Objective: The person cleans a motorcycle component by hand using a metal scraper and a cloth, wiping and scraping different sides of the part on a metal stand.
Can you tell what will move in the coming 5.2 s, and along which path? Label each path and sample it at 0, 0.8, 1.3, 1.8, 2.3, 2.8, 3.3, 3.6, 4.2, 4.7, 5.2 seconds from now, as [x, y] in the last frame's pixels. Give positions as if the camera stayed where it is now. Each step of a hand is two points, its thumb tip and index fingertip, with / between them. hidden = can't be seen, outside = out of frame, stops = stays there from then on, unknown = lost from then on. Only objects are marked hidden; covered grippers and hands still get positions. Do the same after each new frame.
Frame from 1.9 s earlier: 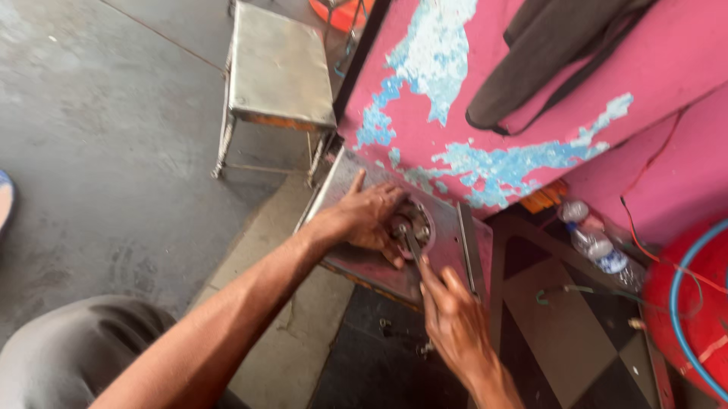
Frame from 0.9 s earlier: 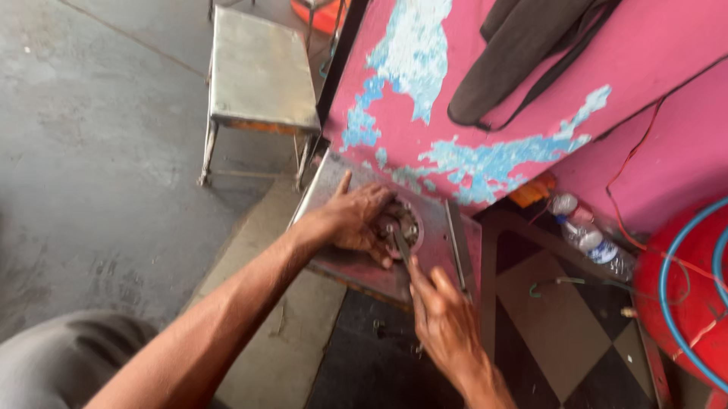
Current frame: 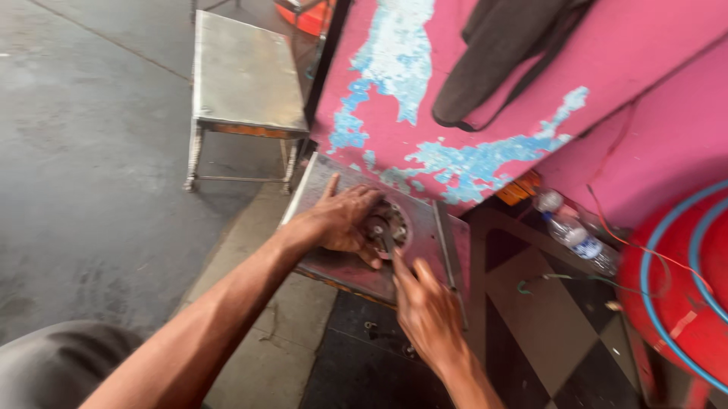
flat metal scraper file: [392, 252] [399, 268] [391, 269] [381, 252] [380, 255] [375, 251] [381, 259] [379, 254] [381, 249] stops
left hand: [374, 272]/[381, 192] [359, 270]/[375, 190] [363, 276]/[372, 198] [361, 276]/[375, 212] [362, 265]/[370, 205] [361, 270]/[372, 210] [362, 267]/[370, 201] [360, 267]/[371, 208] [366, 265]/[375, 200] [358, 269]/[371, 202] [364, 267]/[375, 202]
right hand: [396, 278]/[393, 252] [407, 300]/[405, 269] [402, 299]/[398, 267] [392, 284]/[387, 256] [388, 287]/[380, 258] [385, 279]/[379, 247] [387, 290]/[381, 260] [385, 285]/[379, 253] [386, 279]/[383, 252] [390, 278]/[387, 249] [384, 275]/[382, 247]

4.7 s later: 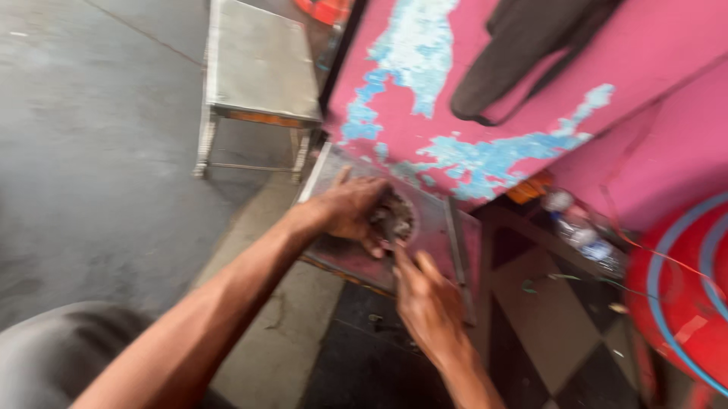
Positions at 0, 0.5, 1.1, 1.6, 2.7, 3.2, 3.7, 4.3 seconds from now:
flat metal scraper file: [394, 242] [393, 242] [386, 240] [393, 252] [430, 283] [423, 278] [400, 269] [397, 260]
left hand: [369, 264]/[384, 199] [376, 263]/[389, 199] [371, 265]/[386, 205] [373, 261]/[381, 193] [397, 250]/[390, 184] [384, 244]/[390, 186] [367, 273]/[383, 196] [366, 268]/[380, 198]
right hand: [402, 275]/[400, 246] [396, 272]/[396, 244] [393, 271]/[393, 247] [394, 287]/[394, 257] [434, 319]/[438, 287] [431, 310]/[432, 278] [414, 301]/[406, 267] [409, 288]/[402, 256]

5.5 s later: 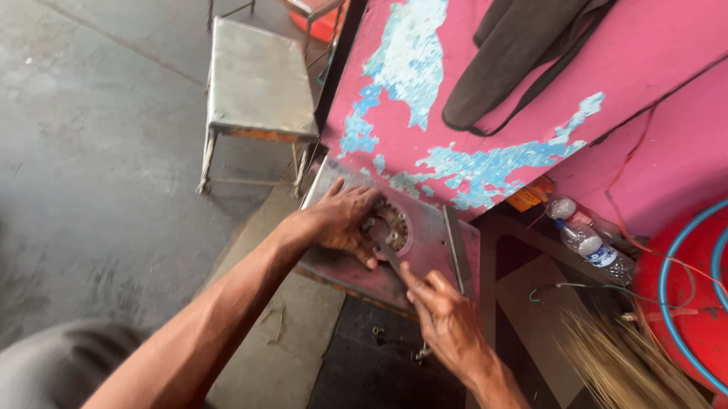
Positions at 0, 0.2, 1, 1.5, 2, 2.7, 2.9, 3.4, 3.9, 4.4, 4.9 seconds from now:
round metal clutch hub: [383, 227] [381, 226] [388, 223] [390, 227] [386, 223] [395, 222] [393, 219] [390, 223] [392, 222] [392, 222] [398, 222]
flat metal scraper file: [394, 261] [387, 253] [396, 255] [395, 254] [393, 252] [399, 247] [402, 253] [392, 246] [398, 252] [395, 247] [404, 252]
right hand: [404, 291]/[395, 259] [399, 283]/[392, 254] [409, 288]/[403, 256] [407, 285]/[402, 256] [403, 286]/[398, 256] [409, 280]/[407, 251] [412, 283]/[407, 252] [402, 278]/[400, 249] [407, 285]/[404, 255] [406, 276]/[400, 248] [408, 286]/[406, 257]

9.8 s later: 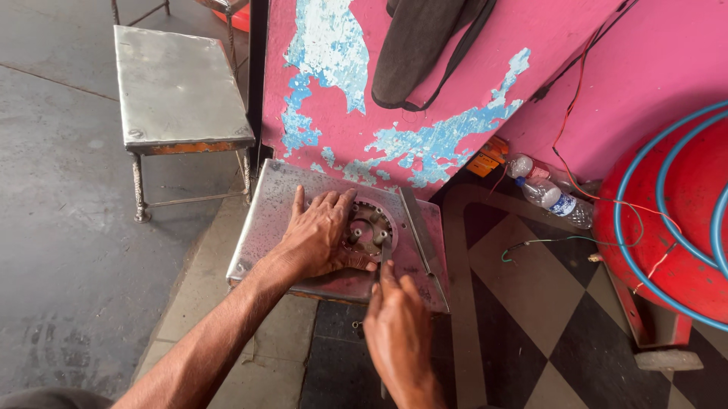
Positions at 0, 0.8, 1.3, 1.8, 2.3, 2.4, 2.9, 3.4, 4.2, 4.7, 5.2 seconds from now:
round metal clutch hub: [365, 231] [365, 230] [364, 233] [357, 228] [357, 230] [356, 230] [357, 233] [355, 226] [355, 221] [358, 223] [359, 224]
flat metal scraper file: [387, 257] [386, 247] [386, 256] [387, 264] [373, 260] [372, 252] [372, 255] [373, 248] [374, 251] [382, 241] [381, 253]
left hand: [373, 273]/[346, 189] [375, 275]/[349, 194] [370, 277]/[346, 194] [353, 276]/[352, 185] [350, 273]/[350, 198] [349, 271]/[343, 194] [353, 262]/[346, 203] [350, 272]/[342, 199] [350, 267]/[342, 190] [353, 270]/[348, 190] [351, 261]/[343, 185]
right hand: [382, 287]/[390, 264] [376, 263]/[389, 240] [386, 285]/[395, 259] [391, 294]/[396, 267] [368, 285]/[376, 258] [366, 287]/[374, 258] [362, 287]/[371, 254] [377, 286]/[382, 259] [373, 286]/[379, 259] [388, 282]/[391, 248] [383, 289]/[386, 257]

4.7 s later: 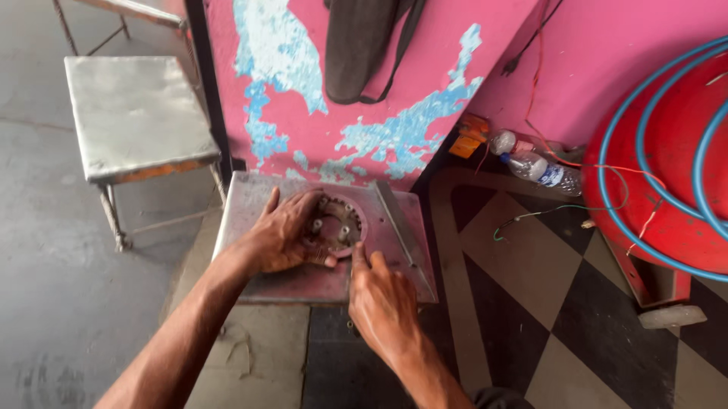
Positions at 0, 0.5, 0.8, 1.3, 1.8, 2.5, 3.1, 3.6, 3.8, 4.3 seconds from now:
flat metal scraper file: [357, 242] [358, 253] [360, 257] [358, 250] [357, 259] [354, 253] [350, 261] [348, 249] [348, 263] [343, 256]
right hand: [367, 282]/[368, 248] [363, 289]/[363, 257] [358, 291]/[361, 260] [363, 278]/[363, 248] [358, 297]/[359, 262] [357, 293]/[358, 261] [353, 293]/[354, 261] [353, 279]/[356, 251] [349, 297]/[351, 264] [352, 287]/[351, 253]

